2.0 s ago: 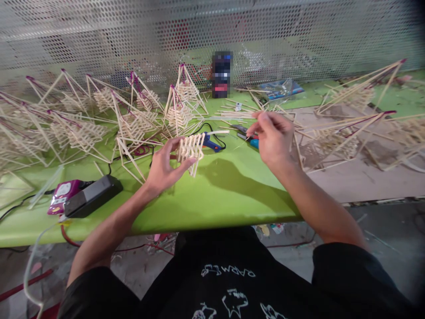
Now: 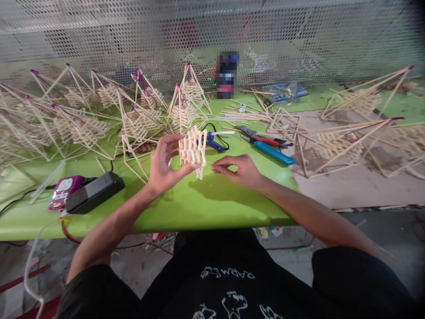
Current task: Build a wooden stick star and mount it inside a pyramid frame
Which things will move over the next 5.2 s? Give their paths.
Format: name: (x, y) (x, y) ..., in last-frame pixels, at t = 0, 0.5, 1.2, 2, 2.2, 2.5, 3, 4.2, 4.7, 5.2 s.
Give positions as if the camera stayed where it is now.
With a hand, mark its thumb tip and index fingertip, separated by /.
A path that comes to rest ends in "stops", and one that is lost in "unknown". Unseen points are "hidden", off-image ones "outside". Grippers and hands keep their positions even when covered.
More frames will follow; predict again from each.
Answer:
layered wooden stick star: (193, 149) (193, 152) (203, 161) (203, 162) (201, 162) (201, 163) (203, 166) (207, 171) (212, 176) (210, 176)
left hand: (199, 168)/(183, 139) (196, 164)/(185, 141) (206, 177)/(195, 148) (204, 179)/(197, 151) (202, 180)/(195, 150) (201, 181)/(194, 150) (204, 183)/(196, 154) (205, 174)/(202, 162) (206, 176)/(209, 159) (206, 178)/(208, 160)
right hand: (216, 168)/(211, 168) (217, 167)/(213, 166) (216, 171)/(215, 171) (217, 176)/(217, 175) (217, 178)/(217, 177) (215, 180)/(215, 179) (214, 178)/(212, 177) (218, 175)/(217, 175) (220, 173)/(222, 177) (218, 175)/(219, 179)

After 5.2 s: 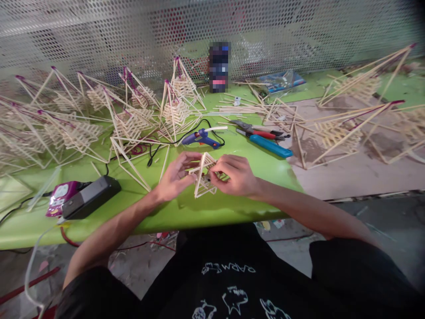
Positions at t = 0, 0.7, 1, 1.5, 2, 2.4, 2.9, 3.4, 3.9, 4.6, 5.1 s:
layered wooden stick star: (204, 175) (201, 176) (200, 177) (199, 176) (198, 177) (205, 179) (213, 179) (218, 178) (213, 182) (198, 179) (203, 180)
thin pale thread: hidden hidden hidden hidden hidden hidden hidden hidden hidden (231, 158) (239, 154)
left hand: (200, 177)/(202, 158) (197, 173)/(193, 168) (195, 174)/(194, 168) (186, 166)/(191, 166) (189, 168)/(197, 166) (198, 173)/(200, 170) (211, 185)/(205, 165) (212, 182)/(213, 174) (217, 194)/(204, 164) (207, 188)/(207, 160) (204, 189)/(215, 167)
right hand: (213, 172)/(214, 177) (209, 175)/(211, 179) (208, 174)/(210, 177) (203, 174)/(205, 175) (201, 176)/(204, 175) (203, 176)/(203, 175) (210, 170)/(210, 170) (220, 157)/(222, 154) (230, 147)/(232, 146) (292, 107)/(282, 109) (338, 87)/(316, 95)

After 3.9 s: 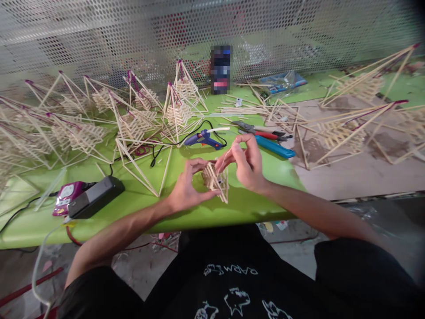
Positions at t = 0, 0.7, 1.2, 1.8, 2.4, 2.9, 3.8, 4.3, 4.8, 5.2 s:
layered wooden stick star: (216, 182) (201, 179) (206, 180) (204, 179) (204, 176) stops
thin pale thread: hidden (233, 159) (242, 154) (228, 167) hidden hidden (220, 167) hidden hidden hidden
left hand: (220, 194)/(207, 164) (210, 188)/(210, 160) (207, 189)/(217, 167) (205, 189)/(209, 164) (204, 187)/(210, 163) (203, 182)/(207, 159) (201, 187)/(212, 163) (207, 187)/(209, 159) (210, 185)/(204, 165) (208, 184)/(203, 168)
right hand: (232, 147)/(235, 147) (295, 108)/(284, 109) (340, 88)/(318, 95) (250, 125)/(249, 125) (219, 172)/(214, 167) (214, 178)/(213, 179) (227, 167)/(229, 172) (231, 181)/(232, 183) (215, 185)/(219, 184) (219, 180)/(225, 185)

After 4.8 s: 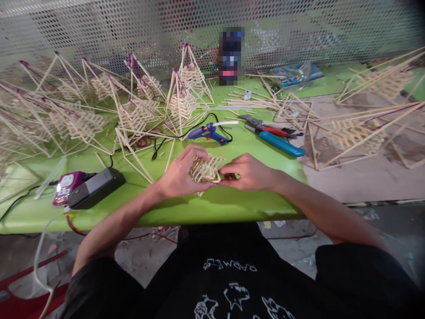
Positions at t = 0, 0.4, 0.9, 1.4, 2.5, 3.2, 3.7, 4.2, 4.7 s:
layered wooden stick star: (206, 170) (205, 171) (207, 172) (208, 174) (208, 187) (205, 179) (204, 170) (199, 161) (197, 157)
thin pale thread: hidden hidden hidden hidden hidden (236, 160) (238, 159) (237, 140) (222, 157)
left hand: (214, 182)/(209, 161) (211, 181)/(207, 164) (210, 184)/(208, 168) (206, 186)/(218, 157) (204, 205)/(216, 181) (207, 200)/(213, 170) (211, 187)/(208, 158) (208, 176)/(200, 150) (206, 172)/(198, 147)
right hand: (219, 182)/(223, 181) (224, 177)/(230, 182) (223, 177)/(233, 180) (226, 177)/(229, 177) (226, 174)/(219, 170) (253, 141)/(253, 136) (307, 109)/(314, 87) (251, 142)/(249, 143) (247, 150)/(247, 153)

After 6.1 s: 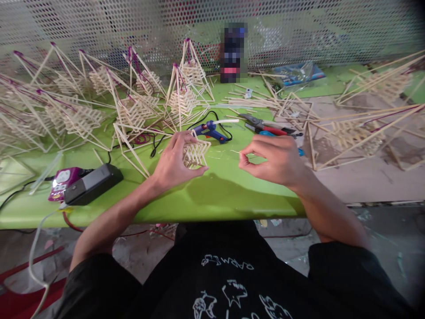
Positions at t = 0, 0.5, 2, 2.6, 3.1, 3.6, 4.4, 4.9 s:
thin pale thread: (231, 152) (229, 153) (224, 153) (227, 152) (227, 153) (226, 153) (226, 153) (221, 157)
left hand: (203, 167)/(197, 142) (201, 166)/(196, 142) (201, 163)/(192, 138) (200, 162)/(193, 138) (199, 161)/(196, 133) (198, 160)/(197, 134) (200, 162)/(198, 136) (203, 165)/(200, 137)
right hand: (245, 154)/(247, 160) (243, 156)/(246, 163) (240, 161)/(248, 173) (241, 154)/(245, 163) (241, 157)/(246, 167) (242, 157)/(245, 165) (236, 154)/(241, 162) (233, 163)/(236, 172)

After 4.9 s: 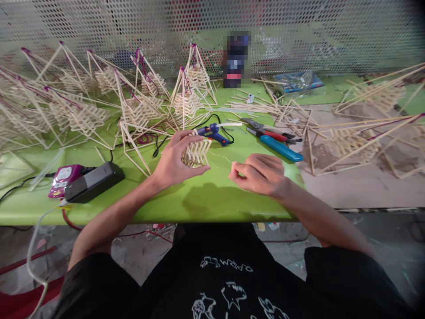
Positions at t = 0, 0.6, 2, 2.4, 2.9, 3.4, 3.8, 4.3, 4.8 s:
layered wooden stick star: (197, 152) (200, 158) (203, 161) (202, 158) (205, 157) (205, 157) (205, 157) (205, 161) (207, 164)
left hand: (206, 166)/(204, 139) (210, 176)/(211, 144) (213, 180)/(211, 146) (210, 174)/(206, 146) (212, 177)/(198, 155) (213, 178)/(198, 156) (212, 178)/(199, 154) (216, 187)/(200, 153) (216, 189)/(202, 156)
right hand: (236, 165)/(239, 174) (238, 161)/(237, 167) (232, 165)/(235, 172) (227, 163)/(225, 162) (230, 160)/(226, 160) (229, 163)/(226, 164) (227, 169)/(225, 171) (230, 168)/(227, 169) (226, 170)/(227, 171)

